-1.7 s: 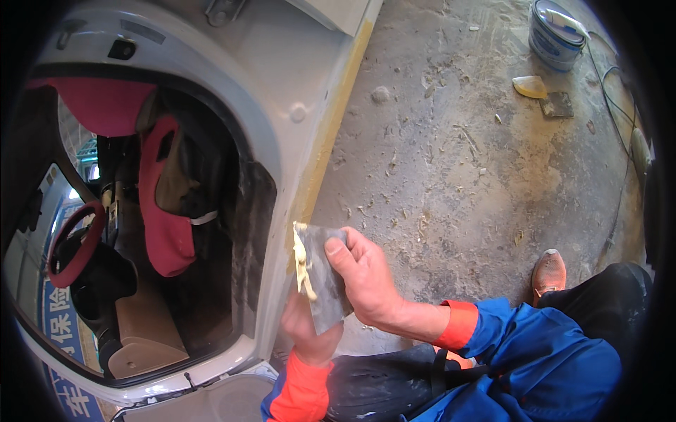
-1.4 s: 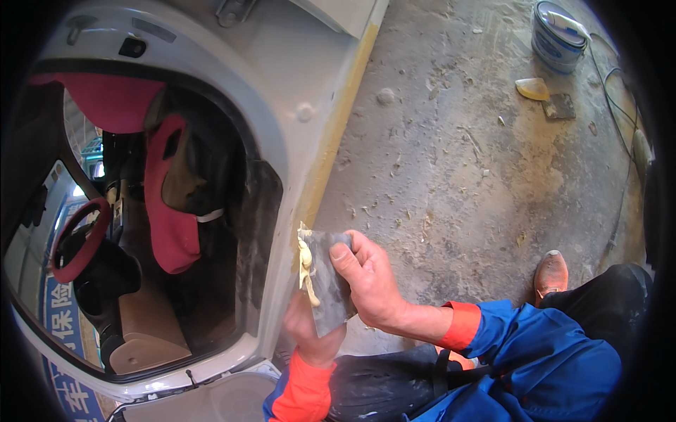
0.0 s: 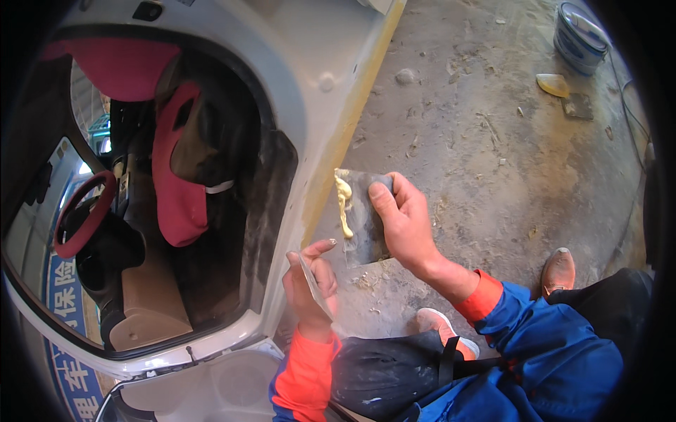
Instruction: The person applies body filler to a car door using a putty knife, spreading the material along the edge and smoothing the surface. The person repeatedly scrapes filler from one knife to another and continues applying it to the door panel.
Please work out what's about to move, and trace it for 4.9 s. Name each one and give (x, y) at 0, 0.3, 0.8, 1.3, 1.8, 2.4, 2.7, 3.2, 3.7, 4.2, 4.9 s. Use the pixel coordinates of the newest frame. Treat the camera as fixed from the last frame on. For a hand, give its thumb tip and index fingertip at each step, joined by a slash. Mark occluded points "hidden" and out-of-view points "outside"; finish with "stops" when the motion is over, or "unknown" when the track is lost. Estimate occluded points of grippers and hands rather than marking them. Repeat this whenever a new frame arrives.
dark metal putty scraper: (365, 216) (358, 229) (374, 172) (329, 233) (349, 224) (381, 203) (388, 191) (452, 147) (423, 110) (398, 64) (392, 44)
filler-stained metal putty scraper: (315, 286) (327, 283) (333, 251) (321, 259) (354, 273) (348, 208) (344, 211) (186, 73) (216, 45) (209, 52) (223, 46)
left hand: (285, 256)/(329, 245) (294, 257)/(331, 247) (304, 246)/(317, 257) (289, 247)/(310, 242) (337, 241)/(353, 237) (355, 232)/(347, 235) (342, 225)/(334, 222) (215, 85)/(192, 79) (263, 41)/(222, 64) (241, 53)/(207, 72) (238, 57)/(222, 81)
right hand: (374, 189)/(370, 201) (362, 193)/(360, 207) (396, 164)/(383, 158) (353, 252)/(342, 226) (351, 185)/(345, 203) (387, 176)/(387, 191) (401, 162)/(400, 176) (469, 137)/(455, 134) (435, 107)/(429, 101) (410, 61)/(403, 59) (401, 46)/(393, 47)

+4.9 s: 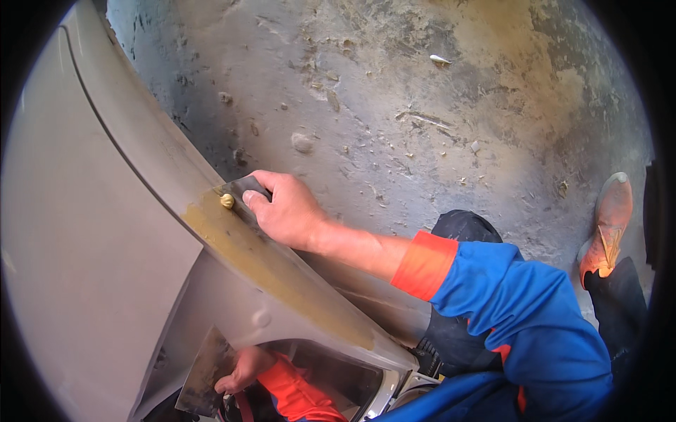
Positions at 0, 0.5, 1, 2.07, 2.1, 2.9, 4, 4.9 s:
dark metal putty scraper: (245, 203) (227, 223) (224, 190) (241, 219) (239, 224) (261, 284) (305, 282) (267, 229)
filler-stained metal putty scraper: (206, 373) (208, 371) (210, 371) (207, 367) (207, 367) (270, 335) (284, 343) (223, 361)
left hand: (221, 379)/(229, 374) (222, 376)/(230, 369) (222, 376)/(231, 368) (218, 378)/(224, 363) (217, 376)/(224, 363) (265, 355)/(266, 332) (281, 357)/(267, 344) (221, 366)/(211, 366)
right hand: (251, 196)/(250, 196) (240, 222)/(231, 205) (226, 191)/(225, 189) (251, 225)/(245, 210) (250, 234)/(242, 217) (276, 291)/(247, 266) (308, 274)/(306, 261) (257, 214)/(257, 209)

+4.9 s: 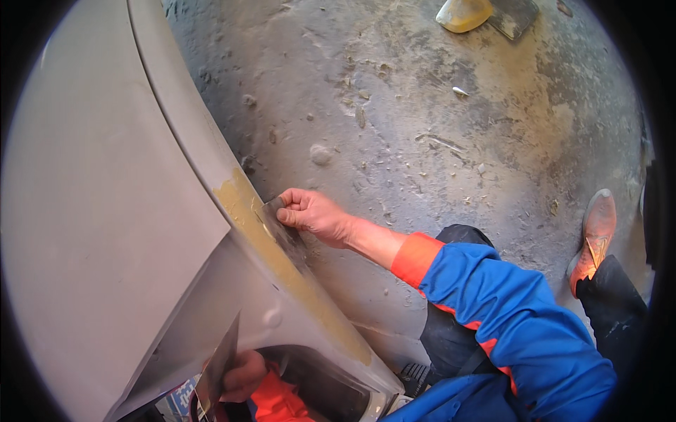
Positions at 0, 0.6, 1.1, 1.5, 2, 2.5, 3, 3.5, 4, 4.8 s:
dark metal putty scraper: (283, 230) (278, 221) (280, 205) (267, 205) (274, 194) (266, 196) (289, 243) (282, 236) (293, 229) (308, 270)
filler-stained metal putty scraper: (219, 366) (219, 363) (219, 364) (221, 365) (221, 364) (219, 366) (215, 365) (213, 366) (217, 355) (275, 303)
left hand: (217, 370)/(204, 371) (221, 377)/(202, 370) (217, 362)/(204, 381) (214, 362)/(214, 382) (224, 381)/(202, 371) (222, 365)/(210, 379) (226, 382)/(200, 384) (222, 380)/(198, 377) (214, 367)/(208, 362) (277, 327)/(287, 335)
right hand: (277, 213)/(274, 209) (274, 197)/(271, 196) (281, 179)/(278, 178) (257, 182)/(259, 179) (274, 171)/(273, 169) (258, 171)/(260, 168) (286, 220)/(281, 218) (276, 215)/(275, 210) (293, 209)/(291, 204) (316, 255)/(322, 239)

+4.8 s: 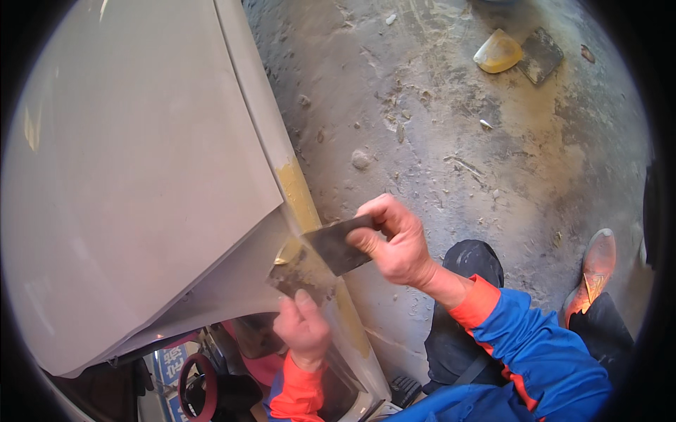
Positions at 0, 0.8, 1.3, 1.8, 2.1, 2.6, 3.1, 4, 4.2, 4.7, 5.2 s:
dark metal putty scraper: (340, 244) (334, 239) (326, 231) (323, 232) (322, 223) (331, 249) (343, 232) (336, 253) (343, 240) (349, 239) (334, 214)
filler-stained metal putty scraper: (302, 273) (241, 320) (241, 324) (241, 323) (238, 323) (239, 317) (237, 321) (236, 318) (239, 320) (252, 308) (255, 312)
left hand: (300, 293)/(305, 304) (229, 310)/(228, 317) (215, 308)/(229, 330) (233, 305)/(227, 326) (227, 305)/(229, 330) (236, 308)/(232, 325) (231, 309)/(231, 323) (233, 305)/(238, 326) (233, 306)/(233, 321) (242, 312)/(242, 309) (246, 307)/(241, 313)
right hand: (349, 233)/(355, 222) (337, 223)/(331, 218) (326, 214)/(325, 212) (320, 215)/(319, 211) (321, 204)/(319, 202) (329, 232)/(325, 229) (345, 217)/(342, 215) (337, 239)/(333, 236) (343, 225)/(342, 222) (346, 234)/(343, 227) (329, 206)/(328, 200)

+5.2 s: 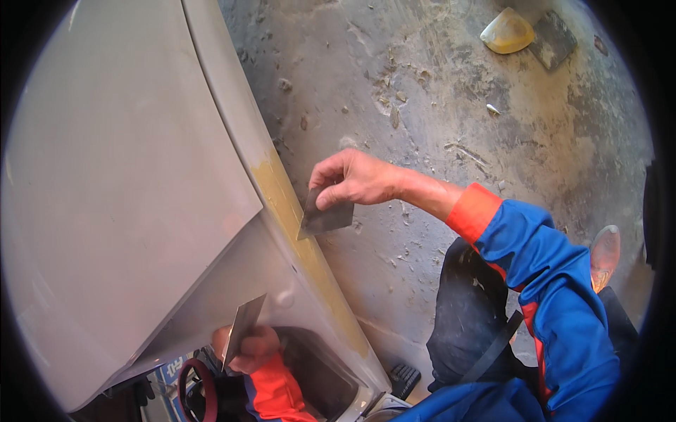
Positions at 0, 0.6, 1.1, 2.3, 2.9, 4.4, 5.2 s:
dark metal putty scraper: (324, 214) (374, 183) (392, 259) (318, 223) (317, 207) (299, 127) (301, 192)
filler-stained metal putty scraper: (244, 328) (265, 311) (400, 319) (231, 339) (229, 338) (235, 330) (228, 333)
left hand: (233, 325)/(229, 330) (277, 334)/(284, 324) (369, 305)/(394, 291) (219, 337)/(216, 343) (224, 347)/(215, 338) (230, 345)/(230, 335) (228, 342)/(211, 337)
right hand: (318, 205)/(316, 198) (365, 158)/(341, 162) (377, 246)/(345, 260) (318, 202)/(311, 202) (317, 183)/(313, 188) (293, 112)/(295, 114) (293, 167)/(288, 174)

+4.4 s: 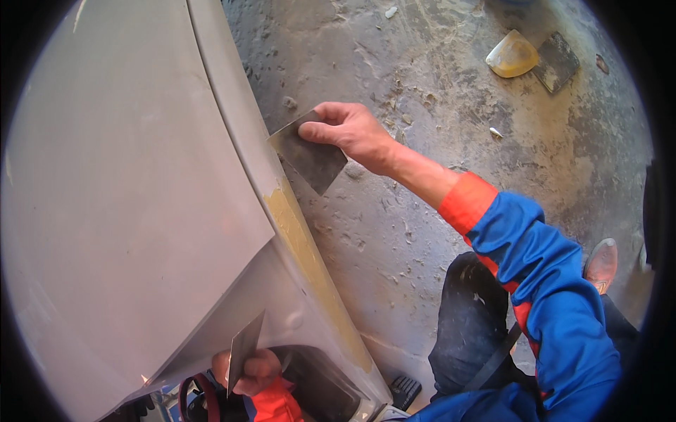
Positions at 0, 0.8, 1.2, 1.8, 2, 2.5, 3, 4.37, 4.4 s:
dark metal putty scraper: (308, 152) (309, 216) (338, 239) (334, 285) (333, 285) (343, 264) (343, 295) (374, 388) (370, 395)
filler-stained metal putty scraper: (245, 349) (238, 353) (219, 352) (217, 352) (217, 353) (218, 351) (216, 351) (420, 396) (413, 400)
left hand: (242, 365)/(239, 354) (239, 362)/(221, 356) (223, 364)/(205, 358) (219, 365)/(203, 356) (220, 350)/(207, 357) (216, 367)/(210, 354) (214, 370)/(201, 356) (391, 385)/(415, 370) (385, 389)/(410, 376)
right hand: (303, 137)/(305, 139) (302, 192)/(296, 197) (342, 214)/(336, 220) (330, 268)/(321, 271) (326, 268)/(319, 269) (339, 249)/(337, 251) (338, 287)/(334, 282) (335, 369)/(340, 371) (331, 380)/(337, 379)

